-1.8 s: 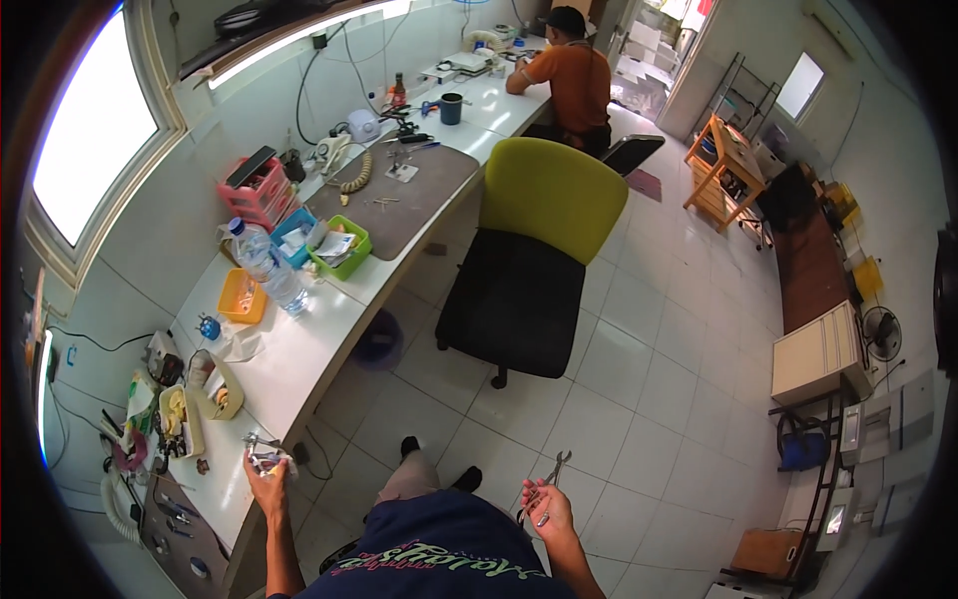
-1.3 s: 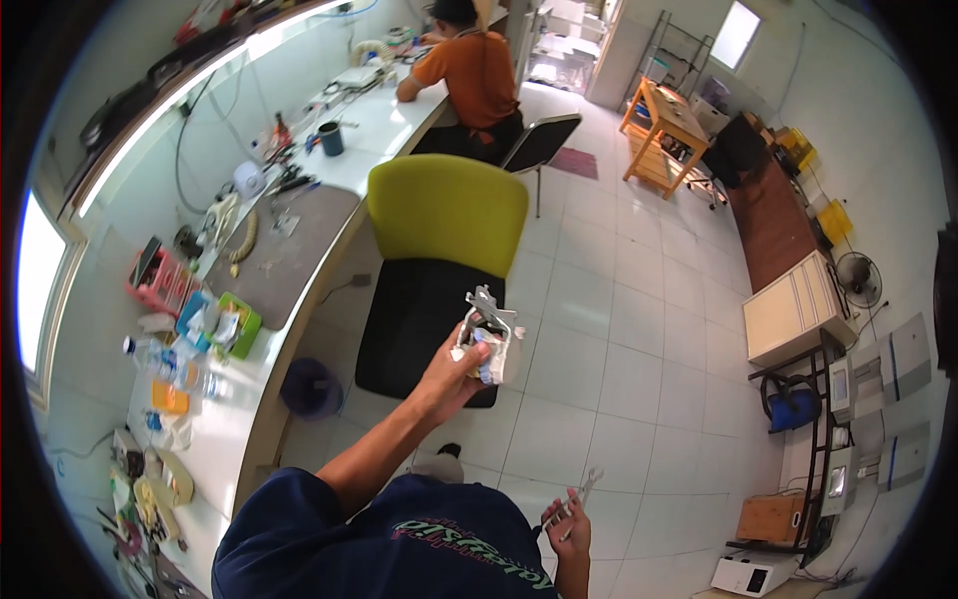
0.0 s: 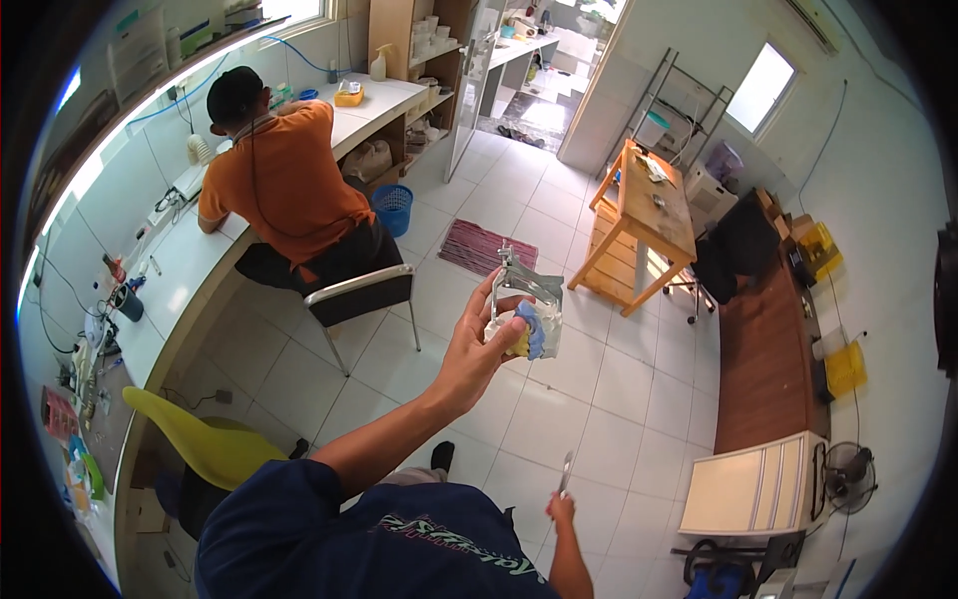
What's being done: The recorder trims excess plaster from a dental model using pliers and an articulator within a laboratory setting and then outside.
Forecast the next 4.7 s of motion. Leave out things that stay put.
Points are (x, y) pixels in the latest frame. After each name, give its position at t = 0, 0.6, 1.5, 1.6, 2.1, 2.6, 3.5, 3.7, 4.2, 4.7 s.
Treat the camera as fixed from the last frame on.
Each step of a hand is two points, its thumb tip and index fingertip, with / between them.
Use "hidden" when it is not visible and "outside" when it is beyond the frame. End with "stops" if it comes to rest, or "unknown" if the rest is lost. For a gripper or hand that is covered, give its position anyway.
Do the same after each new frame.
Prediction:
metal articulator with blue dental model: (524, 307) (584, 147) (547, 91) (540, 96) (529, 85) (542, 81) (565, 81) (579, 92) (603, 102) (619, 112)
steel pliers: (564, 478) hidden hidden hidden (573, 142) (552, 85) (584, 86) (592, 95) (614, 105) (629, 114)
yellow dental model: (519, 343) (585, 160) (548, 97) (541, 101) (529, 87) hidden hidden hidden hidden hidden
left hand: (521, 318)/(504, 275) (597, 169)/(562, 123) (550, 90)/(544, 94) (543, 95)/(538, 98) (530, 81)/(526, 87) (542, 76)/(540, 75) (598, 36)/(601, 31) (603, 36)/(606, 33) (604, 84)/(608, 86) (608, 111)/(607, 115)
right hand: (552, 491)/(552, 498) (568, 397)/(574, 406) (566, 266)/(568, 278) (570, 251)/(572, 263) (572, 143)/(575, 151) (549, 82)/(546, 91) (582, 85)/(580, 89) (589, 93)/(587, 97) (608, 103)/(606, 104) (623, 112)/(621, 114)

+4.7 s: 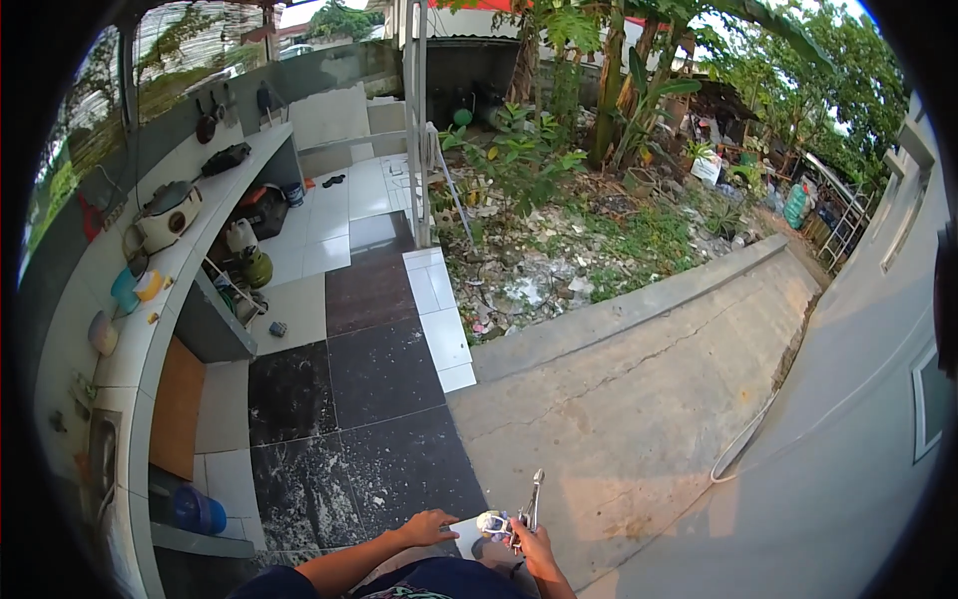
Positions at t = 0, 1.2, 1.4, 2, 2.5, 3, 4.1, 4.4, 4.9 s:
metal articulator with blue dental model: (498, 529) (585, 376) (574, 368) (553, 350) (544, 341) (550, 341) (545, 344) stops
steel pliers: (534, 502) (610, 370) (597, 363) (566, 359) (574, 359) (565, 359) (557, 364) stops
yellow dental model: hidden hidden hidden (553, 348) (539, 335) (550, 338) (546, 343) stops
left hand: (460, 540)/(457, 521) (556, 412)/(552, 424) (554, 373)/(551, 376) (558, 350)/(554, 344) (542, 335)/(541, 338) (553, 344)/(551, 333) (550, 349)/(546, 336) stops
right hand: (512, 518)/(510, 526) (593, 373)/(593, 377) (584, 365)/(582, 370) (568, 356)/(565, 355) (571, 362)/(567, 368) (566, 368)/(567, 367) (559, 372)/(562, 365) (558, 373)/(561, 366) (558, 375)/(560, 374)

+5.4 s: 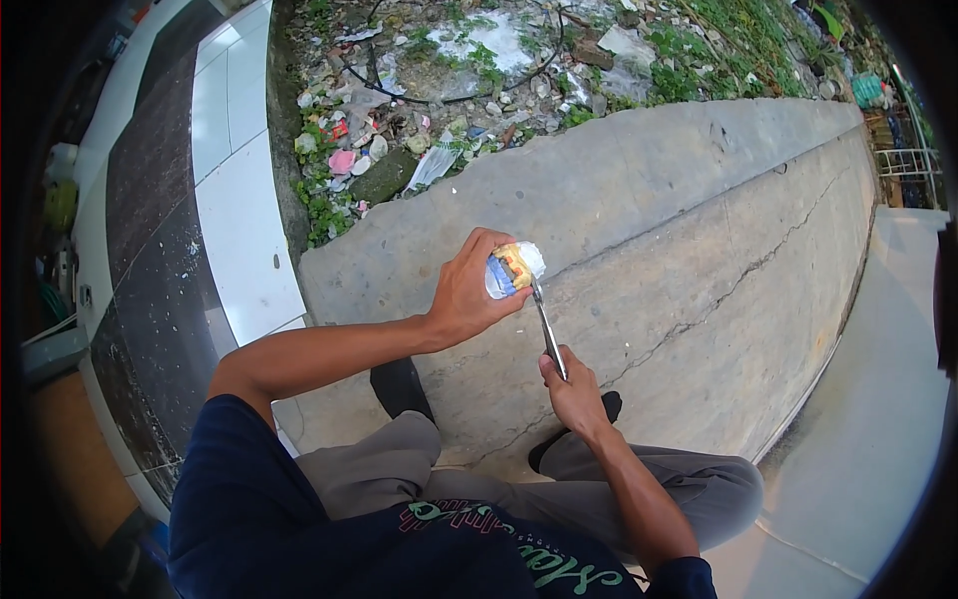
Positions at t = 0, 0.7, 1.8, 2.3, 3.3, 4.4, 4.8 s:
metal articulator with blue dental model: (510, 274) (500, 272) (501, 276) (500, 277) (459, 288) (448, 271) (459, 286)
steel pliers: (548, 329) (545, 325) (539, 333) (532, 330) (497, 338) (519, 315) (524, 315)
yellow dental model: (513, 265) (497, 255) (507, 269) (507, 269) (463, 282) (448, 262) (452, 272)
left hand: (526, 291)/(512, 244) (510, 274)/(501, 242) (514, 295)/(509, 245) (510, 297)/(509, 246) (467, 307)/(462, 265) (414, 242)/(459, 258) (427, 250)/(467, 267)
right hand: (542, 358)/(548, 366) (551, 359)/(552, 350) (536, 366)/(547, 342) (524, 363)/(529, 349) (494, 375)/(489, 366) (541, 352)/(545, 300) (545, 352)/(544, 302)

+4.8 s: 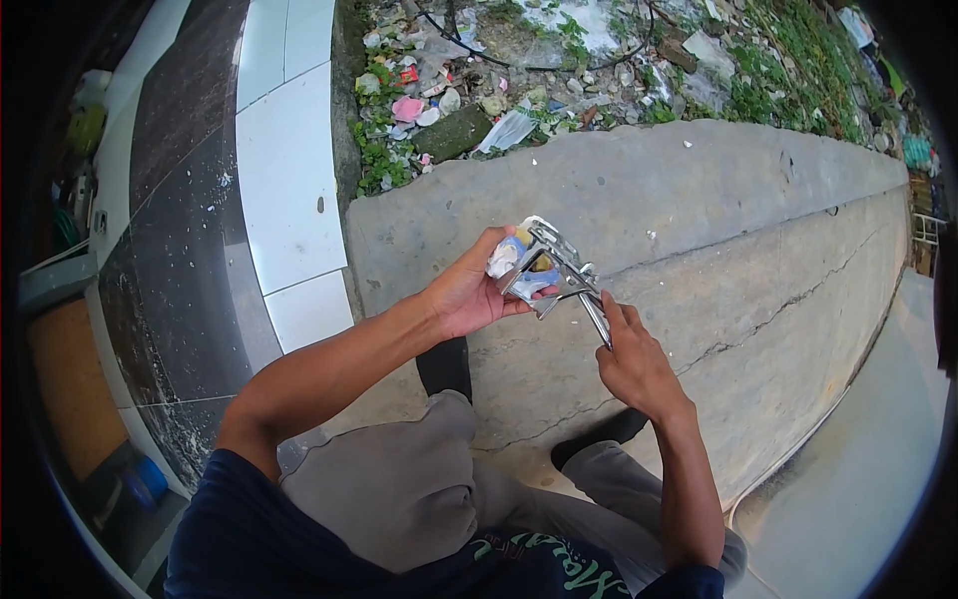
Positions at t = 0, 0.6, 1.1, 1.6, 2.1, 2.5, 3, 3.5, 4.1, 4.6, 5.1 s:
metal articulator with blue dental model: (536, 267) (533, 285) (534, 285) (552, 279) (532, 302) (518, 294) (518, 230) (522, 239) (527, 243) (536, 242) (529, 248)
steel pliers: (593, 308) (594, 300) (601, 289) (617, 280) (602, 293) (621, 296) (582, 309) (565, 307) (565, 312) (575, 312) (580, 315)
yellow dental model: (531, 250) (516, 253) (513, 247) (557, 215) (534, 255) (509, 251) (500, 229) (515, 241) (525, 244) (536, 250) (538, 253)
left hand: (510, 222)/(545, 247) (510, 233)/(543, 248) (500, 221)/(541, 236) (514, 231)/(543, 261) (538, 219)/(565, 264) (519, 224)/(531, 257) (527, 250)/(501, 208) (527, 262)/(514, 219) (536, 270)/(523, 223) (544, 278)/(531, 225) (545, 278)/(531, 229)
right hand: (609, 351)/(614, 299) (620, 341)/(631, 284) (624, 318)/(642, 265) (630, 327)/(657, 280) (624, 329)/(644, 271) (634, 327)/(637, 285) (570, 348)/(562, 329) (572, 353)/(575, 326) (577, 357)/(585, 321) (591, 361)/(594, 329) (585, 355)/(591, 349)

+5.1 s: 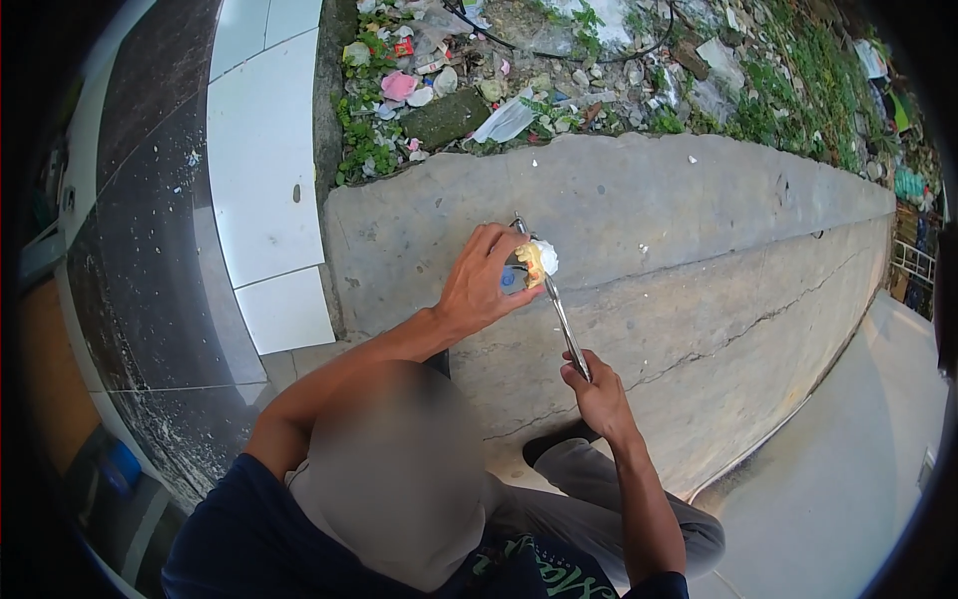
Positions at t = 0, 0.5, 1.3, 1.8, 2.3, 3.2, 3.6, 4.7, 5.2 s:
metal articulator with blue dental model: (527, 265) (518, 260) (529, 306) stops
steel pliers: (566, 326) (571, 313) (573, 300) (593, 316) (598, 323) stops
yellow dental model: (531, 264) (522, 250) (531, 235) (554, 269) (551, 266) (560, 264) (562, 277) (547, 264) (549, 268)
left hand: (535, 289)/(526, 238) (524, 274)/(522, 223) (545, 270)/(523, 192) (552, 294)/(551, 216) (553, 271)/(561, 206) (562, 273)/(557, 227) (559, 284)/(564, 230) (557, 277)/(538, 232) (543, 258)/(542, 228)
right hand: (569, 369)/(573, 360) (560, 350)/(562, 364) (588, 356)/(609, 298) (595, 357)/(606, 311) (601, 366)/(626, 317) (611, 382)/(648, 303) (603, 386)/(622, 313) (606, 376)/(622, 306) (618, 376)/(634, 305)

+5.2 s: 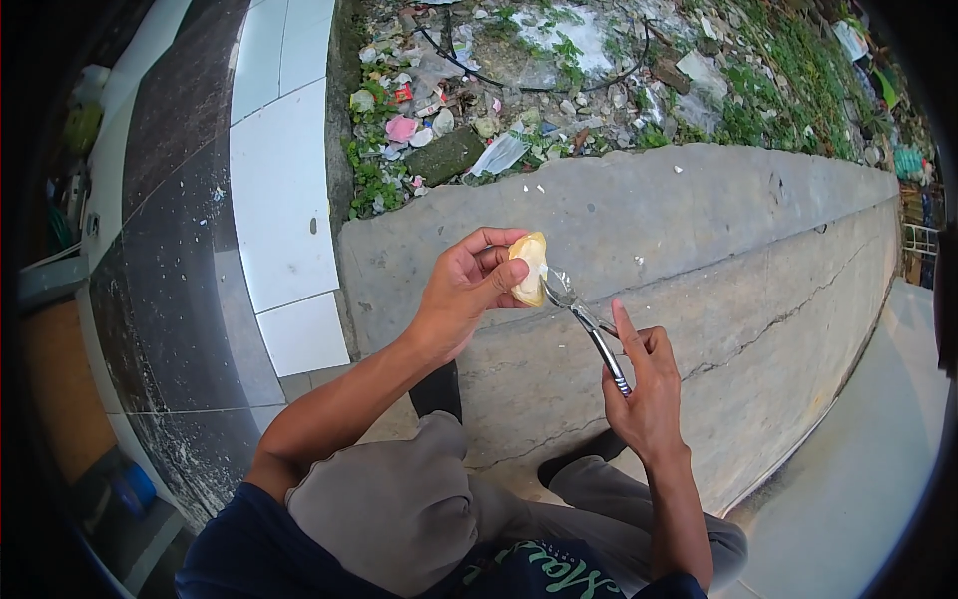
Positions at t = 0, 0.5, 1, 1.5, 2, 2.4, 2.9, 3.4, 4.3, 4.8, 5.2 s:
metal articulator with blue dental model: (492, 281) (492, 281) (492, 281) (492, 281) (491, 266) (500, 273) (516, 294) (559, 326) (550, 324) (521, 294) (534, 292)
steel pliers: (591, 326) (593, 334) (594, 356) (576, 351) (561, 344) (555, 344) (579, 339) (559, 361) (540, 359) (530, 345) (525, 345)
yellow dental model: (528, 268) (531, 263) (411, 261) (410, 271) stops
left hand: (525, 262)/(526, 239) (536, 270)/(527, 235) (422, 272)/(413, 243) (505, 309)/(504, 246) (475, 250)/(495, 257) (470, 237)/(508, 257) (476, 248)/(514, 269) (480, 267)/(511, 291) (490, 241)/(518, 288) (529, 306)/(503, 245) (529, 299)/(514, 242)
right hand: (615, 377)/(621, 303) (609, 370)/(612, 319) (590, 386)/(575, 375) (565, 401)/(563, 378) (553, 392)/(547, 375) (557, 395)/(556, 373) (608, 397)/(609, 336) (597, 415)/(601, 351) (555, 404)/(560, 373) (524, 383)/(513, 369) (517, 370)/(503, 374)

